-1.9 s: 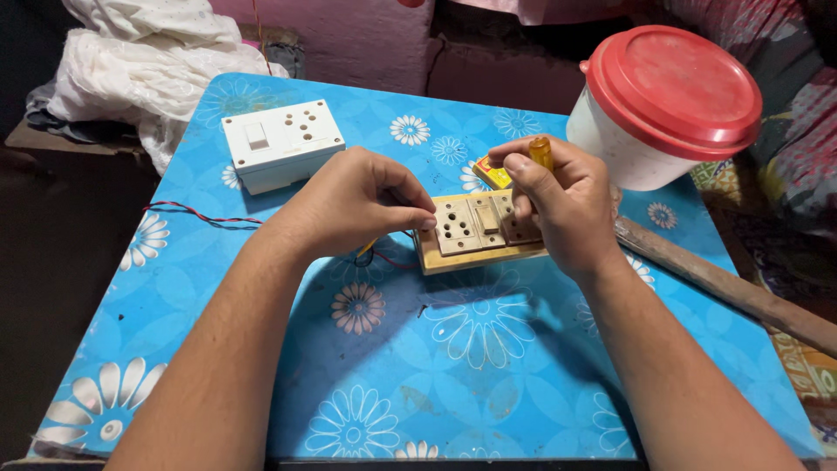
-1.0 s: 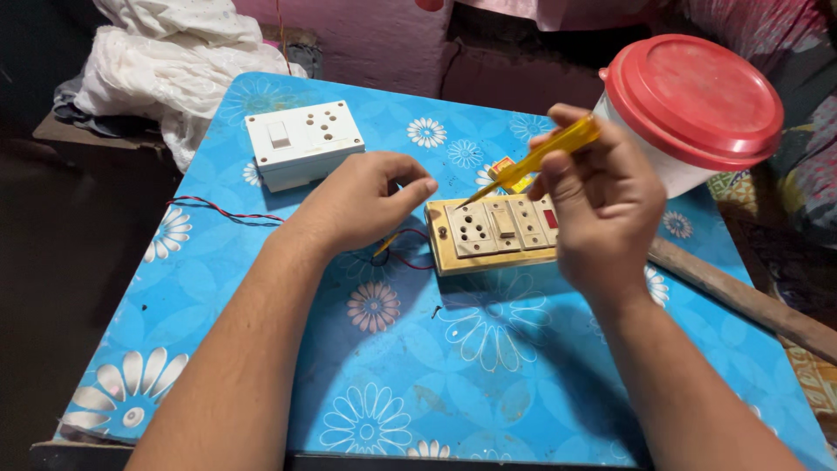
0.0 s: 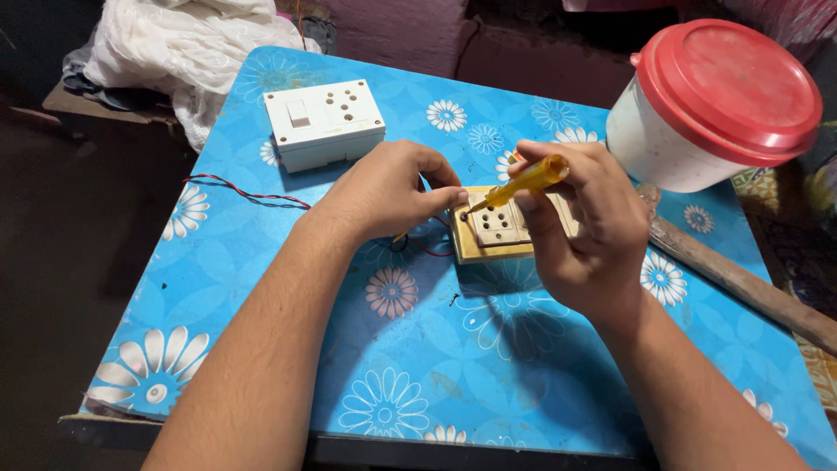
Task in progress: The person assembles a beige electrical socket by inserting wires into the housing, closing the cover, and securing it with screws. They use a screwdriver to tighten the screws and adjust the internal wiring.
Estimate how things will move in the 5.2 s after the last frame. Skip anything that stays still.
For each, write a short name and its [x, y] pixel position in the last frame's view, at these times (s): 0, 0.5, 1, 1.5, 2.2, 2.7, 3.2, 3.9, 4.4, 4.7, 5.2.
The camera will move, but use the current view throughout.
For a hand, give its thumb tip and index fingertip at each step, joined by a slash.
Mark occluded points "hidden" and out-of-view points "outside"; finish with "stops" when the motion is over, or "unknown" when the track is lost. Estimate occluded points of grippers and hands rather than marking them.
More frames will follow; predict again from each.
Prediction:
yellow screwdriver: [521, 183] [471, 155] [517, 158] [480, 169] [493, 165] [502, 155] [490, 163] [502, 165] [493, 167] stops
right hand: [518, 190]/[525, 148] [475, 162]/[460, 110] [485, 150]/[559, 99] [478, 181]/[491, 112] [498, 166]/[506, 100] [509, 145]/[530, 79] [497, 163]/[522, 99] [515, 149]/[531, 79] [503, 162]/[529, 89] [508, 155]/[520, 91] [497, 164]/[510, 94]

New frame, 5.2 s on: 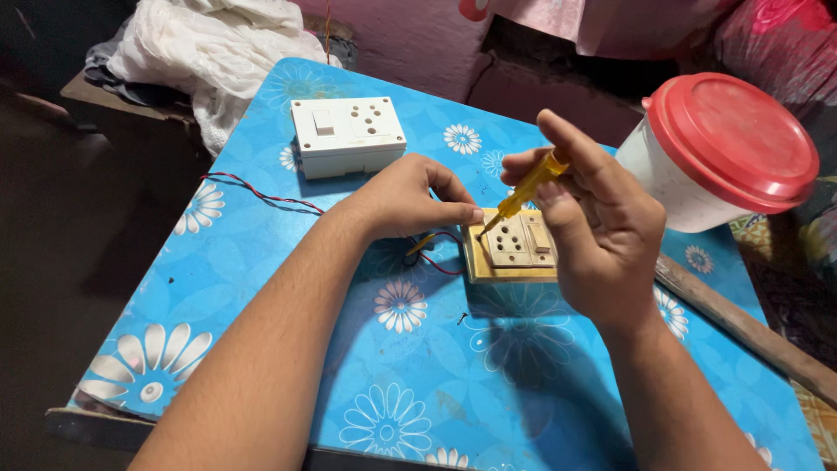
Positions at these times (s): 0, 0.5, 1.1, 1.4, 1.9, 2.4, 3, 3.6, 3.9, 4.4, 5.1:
yellow screwdriver: [527, 187] [526, 186] [519, 181] [515, 181] [527, 189] [520, 196] [515, 191] [657, 156] [729, 172] [653, 202] [645, 202]
beige socket board: [547, 245] [547, 245] [545, 247] [541, 248] [547, 255] [551, 255] [552, 256] [558, 257] [560, 246] stops
left hand: [477, 222]/[467, 214] [475, 221]/[467, 214] [475, 221]/[465, 215] [475, 219]/[465, 217] [477, 228]/[464, 225] [489, 305]/[511, 237] [495, 301]/[498, 253] [477, 289]/[519, 211] [472, 273]/[531, 194] [476, 271]/[533, 178] [472, 231]/[509, 187]
right hand: [532, 188]/[550, 124] [552, 180]/[555, 118] [527, 176]/[533, 124] [518, 174]/[529, 126] [530, 175]/[546, 130] [533, 195]/[531, 149] [513, 179]/[525, 142] [682, 146]/[691, 112] [753, 135]/[723, 135] [617, 204]/[621, 223] [611, 207]/[626, 227]

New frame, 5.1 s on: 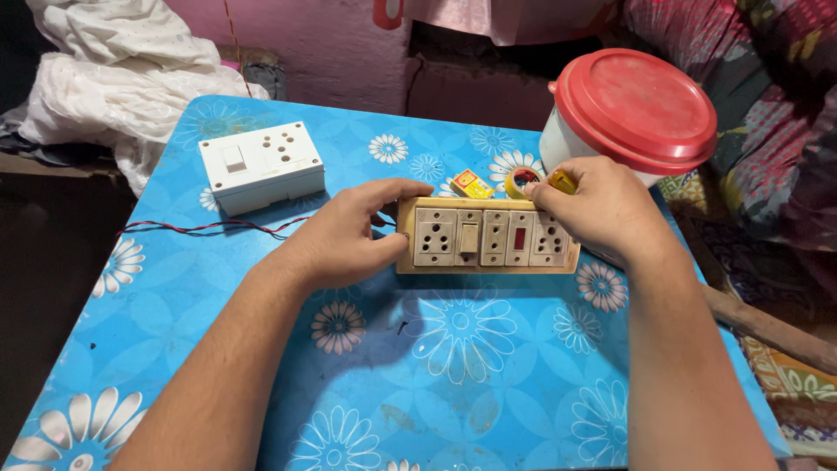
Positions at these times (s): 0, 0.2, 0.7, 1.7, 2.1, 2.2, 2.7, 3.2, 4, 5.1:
yellow screwdriver: [561, 182] [560, 182] [553, 182] [531, 195] [529, 196] [530, 193] [540, 150] [508, 173] hidden hidden
red and black twisted wire: [222, 225] [222, 225] [222, 225] [222, 225] [222, 225] [222, 225] [222, 225] [334, 236] [239, 196] [379, 173]
left hand: [396, 239]/[428, 190] [394, 236]/[428, 189] [394, 227]/[424, 192] [455, 269]/[460, 219] [450, 269]/[457, 223] [452, 272]/[457, 211] [392, 239]/[384, 183] [313, 253]/[335, 214] [397, 196]/[401, 170] [327, 149]/[324, 142]
right hand: [530, 192]/[551, 208] [529, 193]/[550, 209] [528, 187]/[547, 208] [504, 199]/[532, 213] [505, 200]/[531, 211] [506, 196]/[530, 211] [533, 158]/[535, 131] [494, 176]/[487, 155] [434, 212]/[427, 181] [410, 238]/[413, 191]

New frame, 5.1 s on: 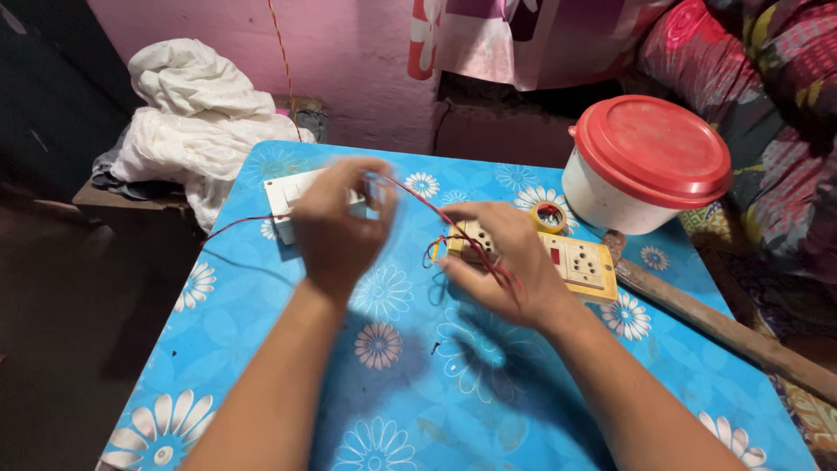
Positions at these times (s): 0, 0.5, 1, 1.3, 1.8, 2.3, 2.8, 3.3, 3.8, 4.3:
red and black twisted wire: [425, 203] [441, 192] [411, 334] [448, 293] [443, 153] [433, 223] [329, 256] [394, 320] [445, 333] [537, 286]
left hand: [380, 183]/[378, 177] [297, 142]/[281, 130] [421, 200]/[429, 184] [437, 211]/[444, 185] [269, 138]/[260, 126] [408, 190]/[413, 175] [344, 164]/[343, 148] [410, 182]/[412, 159] [415, 186]/[415, 161] [353, 161]/[348, 143]
right hand: [451, 261]/[454, 218] [596, 159]/[564, 170] [609, 202]/[506, 167] [445, 274]/[456, 254] [644, 140]/[650, 142] [481, 224]/[466, 214] [526, 222]/[594, 121] [479, 238]/[469, 210] [479, 228]/[482, 231] [675, 165]/[733, 112]

